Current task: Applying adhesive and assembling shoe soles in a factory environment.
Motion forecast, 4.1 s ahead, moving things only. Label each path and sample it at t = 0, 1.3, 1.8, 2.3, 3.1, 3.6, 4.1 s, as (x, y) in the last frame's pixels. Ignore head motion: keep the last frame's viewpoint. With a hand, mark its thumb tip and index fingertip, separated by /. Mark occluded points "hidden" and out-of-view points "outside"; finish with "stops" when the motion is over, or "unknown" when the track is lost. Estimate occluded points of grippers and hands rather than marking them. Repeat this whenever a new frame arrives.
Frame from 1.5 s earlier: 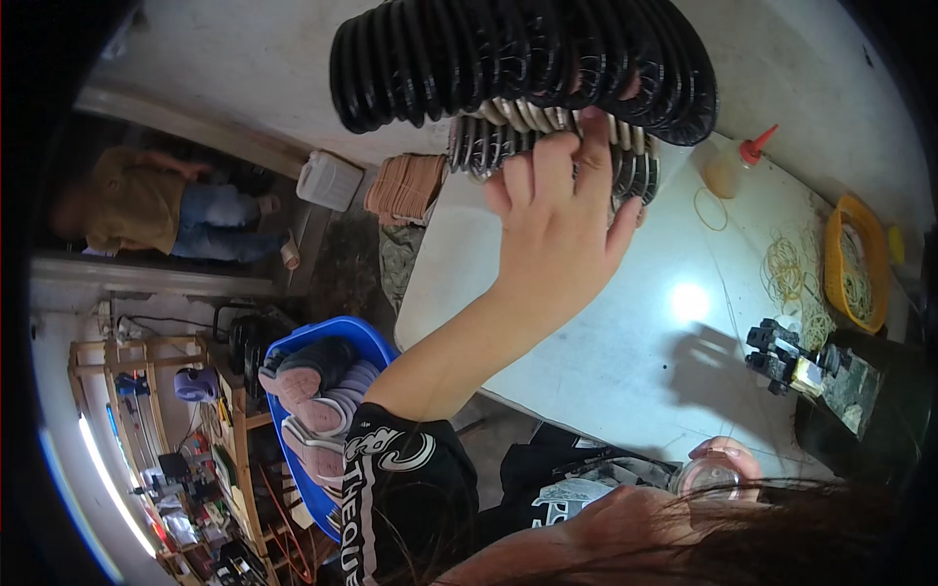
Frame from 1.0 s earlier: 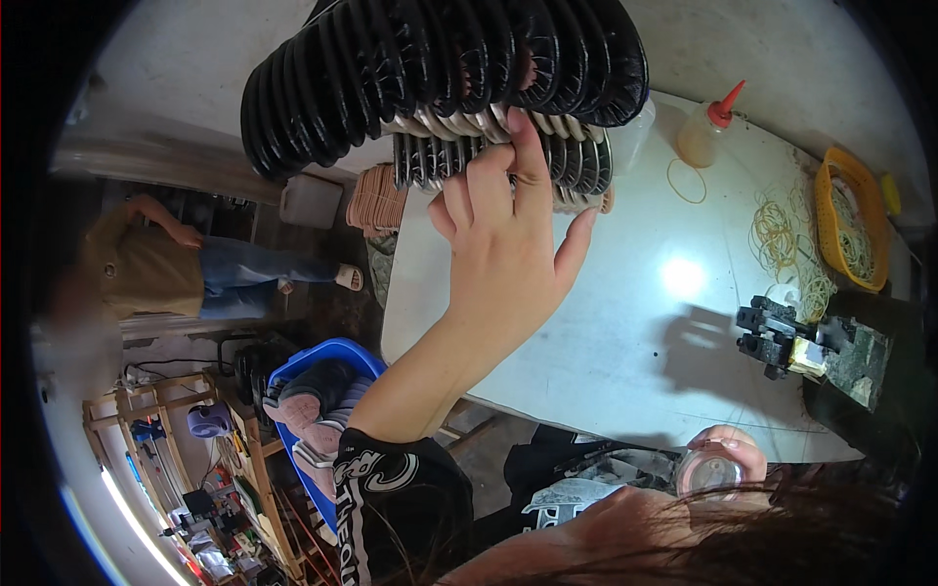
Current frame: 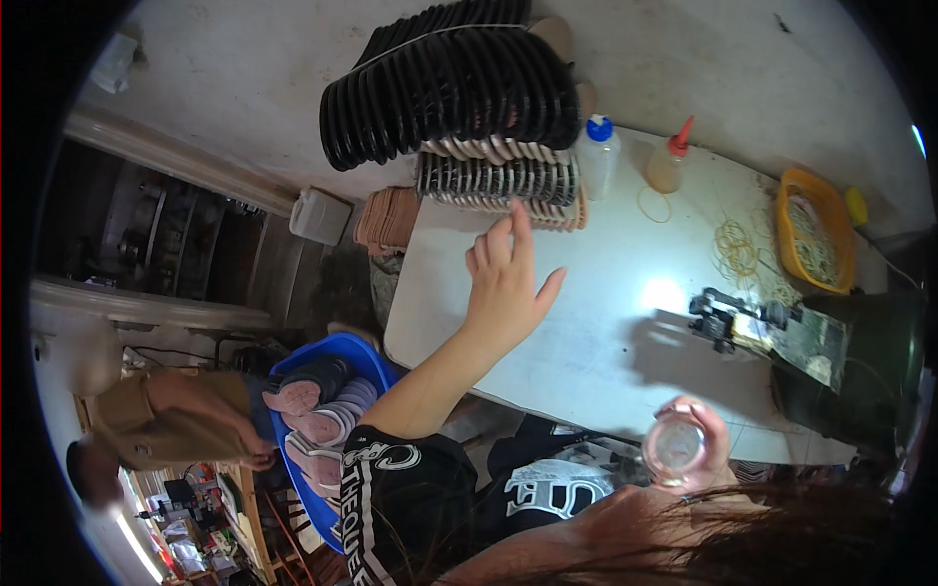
clear pink water bottle: (677, 445) (638, 584) (646, 585) (652, 580) (648, 579) (653, 578) (668, 577)
left hand: (560, 276)/(517, 206) (438, 402)/(416, 362) (499, 326)/(477, 304) (482, 320)/(460, 307) stops
right hand: (642, 497)/(695, 410) outside outside outside outside outside/(649, 585) outside

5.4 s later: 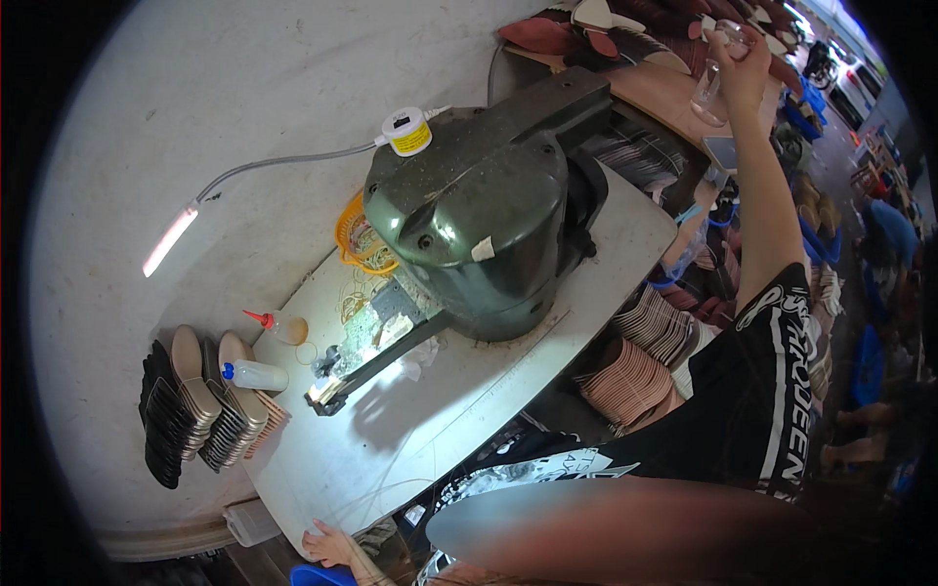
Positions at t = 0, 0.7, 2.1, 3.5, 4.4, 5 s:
left hand: (315, 522)/(306, 534) (287, 464)/(266, 470) outside outside outside outside
right hand: (707, 34)/(745, 31) (713, 65)/(773, 64) (364, 540)/(319, 513) (331, 550)/(299, 527) (387, 527)/(366, 518) (395, 556)/(387, 556)

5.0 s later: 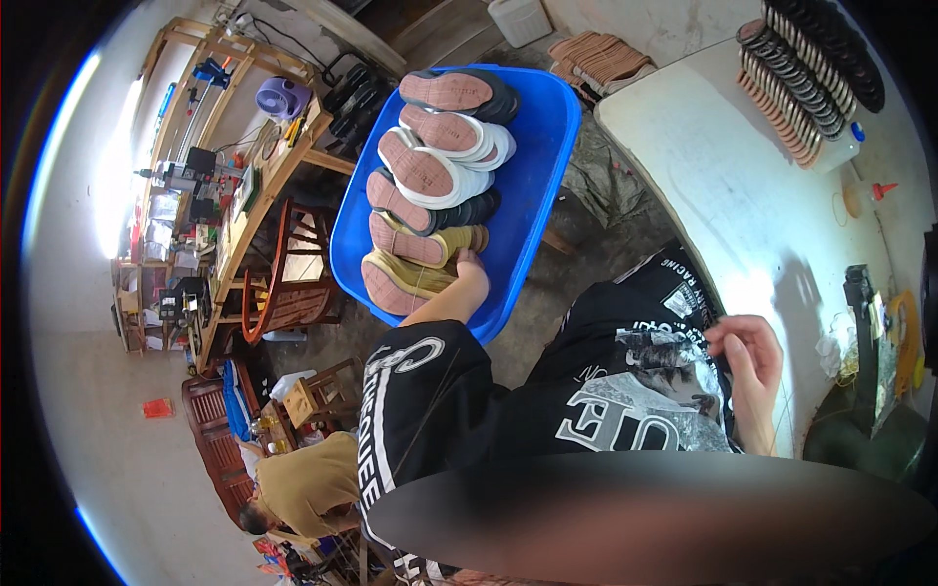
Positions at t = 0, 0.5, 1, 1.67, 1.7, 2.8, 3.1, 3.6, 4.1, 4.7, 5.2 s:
bundle of gold-edged insoles: (410, 283) (396, 283) (384, 300) (392, 310) (397, 304) (328, 262) (327, 261) (325, 257) (319, 246) (322, 251) (329, 256)
thin rubber band: (416, 280) (396, 283) (377, 294) (385, 302) (390, 296) (340, 250) (338, 248) (339, 246) (334, 237) (339, 244) (342, 244)
left hand: (476, 280)/(475, 270) (465, 282)/(462, 273) (450, 310)/(447, 297) (469, 321)/(459, 308) (468, 318)/(457, 304) (368, 302)/(318, 252) (362, 305)/(314, 256) (366, 262)/(334, 300) (363, 247)/(321, 262) (368, 280)/(324, 254) (378, 278)/(335, 259)
right hand: (730, 340)/(723, 322) (681, 291)/(672, 280) (574, 268)/(562, 233) (557, 276)/(527, 250) (557, 276)/(527, 251) (562, 273)/(532, 243) (564, 274)/(533, 243) unknown

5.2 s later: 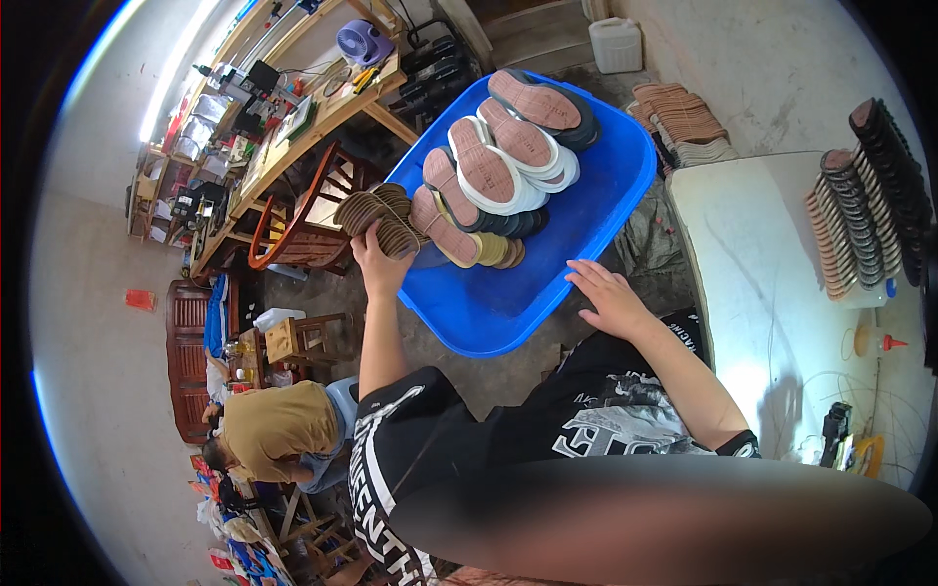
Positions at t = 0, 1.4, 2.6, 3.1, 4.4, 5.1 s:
bundle of gold-edged insoles: (378, 220) (685, 274) (760, 315) (785, 339) (784, 313) (796, 306)
pink insole with gold edge: hidden hidden hidden hidden (784, 374) (743, 434)
thin rubber band: (390, 209) (696, 208) (738, 361) hidden hidden hidden
left hand: (413, 254)/(379, 221) (599, 342)/(636, 382) (771, 292)/(778, 238) (751, 407)/(778, 403) (756, 376)/(794, 358) (790, 400)/(807, 370)
right hand: (587, 315)/(572, 279) (760, 269)/(745, 222) (680, 318)/(685, 322) (711, 434)/(705, 430) (765, 399)/(769, 390) (754, 442)/(774, 422)

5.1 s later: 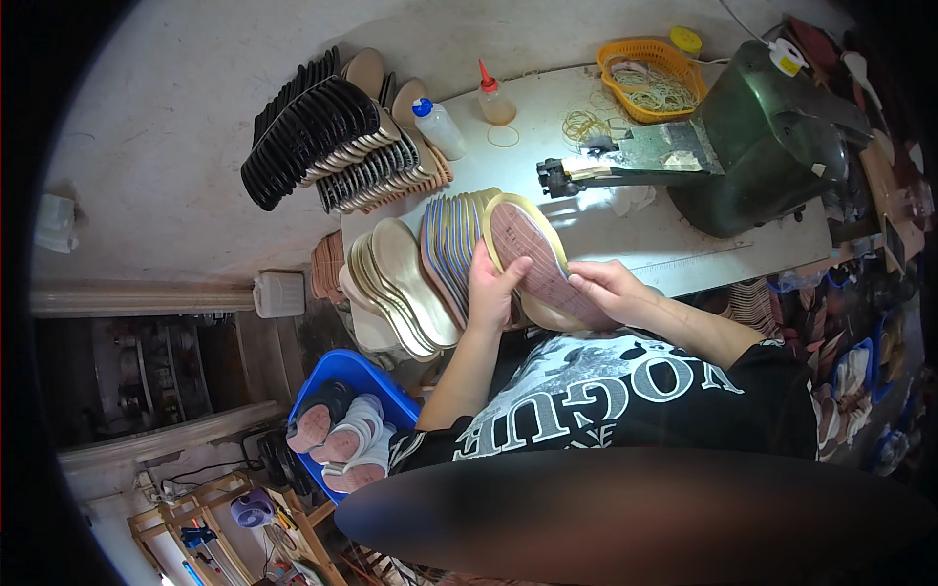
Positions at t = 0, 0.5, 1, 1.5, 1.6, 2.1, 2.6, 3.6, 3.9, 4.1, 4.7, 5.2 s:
pink insole with gold edge: (564, 311) (590, 295) (594, 246) (592, 197) (597, 201) (573, 232) (566, 229) (574, 176) (563, 164) (555, 166) (528, 168) (515, 224)
pink insole with gold edge: (539, 261) (467, 264) stops
left hand: (529, 259)/(507, 227) (453, 237)/(408, 217) (555, 358)/(555, 350) (533, 293)/(530, 288) (536, 290)/(529, 286) (534, 200)/(541, 178) (548, 202)/(548, 181) (551, 124)/(550, 121) (553, 110)/(509, 71) (566, 166)/(561, 142) (552, 167)/(534, 162) (557, 180)/(538, 195)
right hand: (576, 293)/(557, 269) (617, 312)/(585, 291) (633, 271)/(610, 250) (630, 226)/(603, 196) (637, 230)/(608, 200) (602, 208)/(574, 220) (586, 225)/(578, 237) (604, 232)/(586, 245) (584, 198)/(561, 211) (574, 192)/(551, 204) (576, 176)/(549, 185) (577, 165)/(556, 178)

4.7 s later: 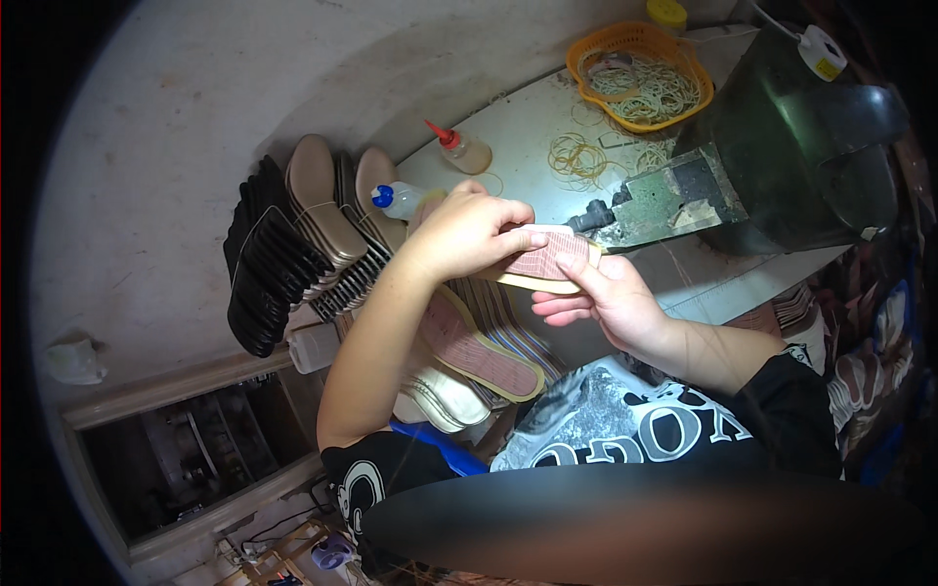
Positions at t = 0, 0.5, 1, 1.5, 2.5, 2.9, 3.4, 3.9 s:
pink insole with gold edge: (513, 252) (513, 317) (589, 319) (565, 268) (529, 239) (513, 258) (554, 311) (584, 289)
left hand: (539, 246)/(520, 235) (549, 254)/(532, 269) (567, 246)/(557, 282) (528, 190)/(511, 219) (539, 227)/(536, 205) (530, 239)/(508, 234) (546, 253)/(538, 276) (572, 269)/(552, 285)
right hand: (568, 256)/(541, 265) (567, 243)/(547, 258) (585, 311)/(566, 295) (579, 307)/(565, 295) (569, 263)/(544, 274) (572, 249)/(546, 264) (562, 300)/(551, 290) (592, 297)/(578, 290)

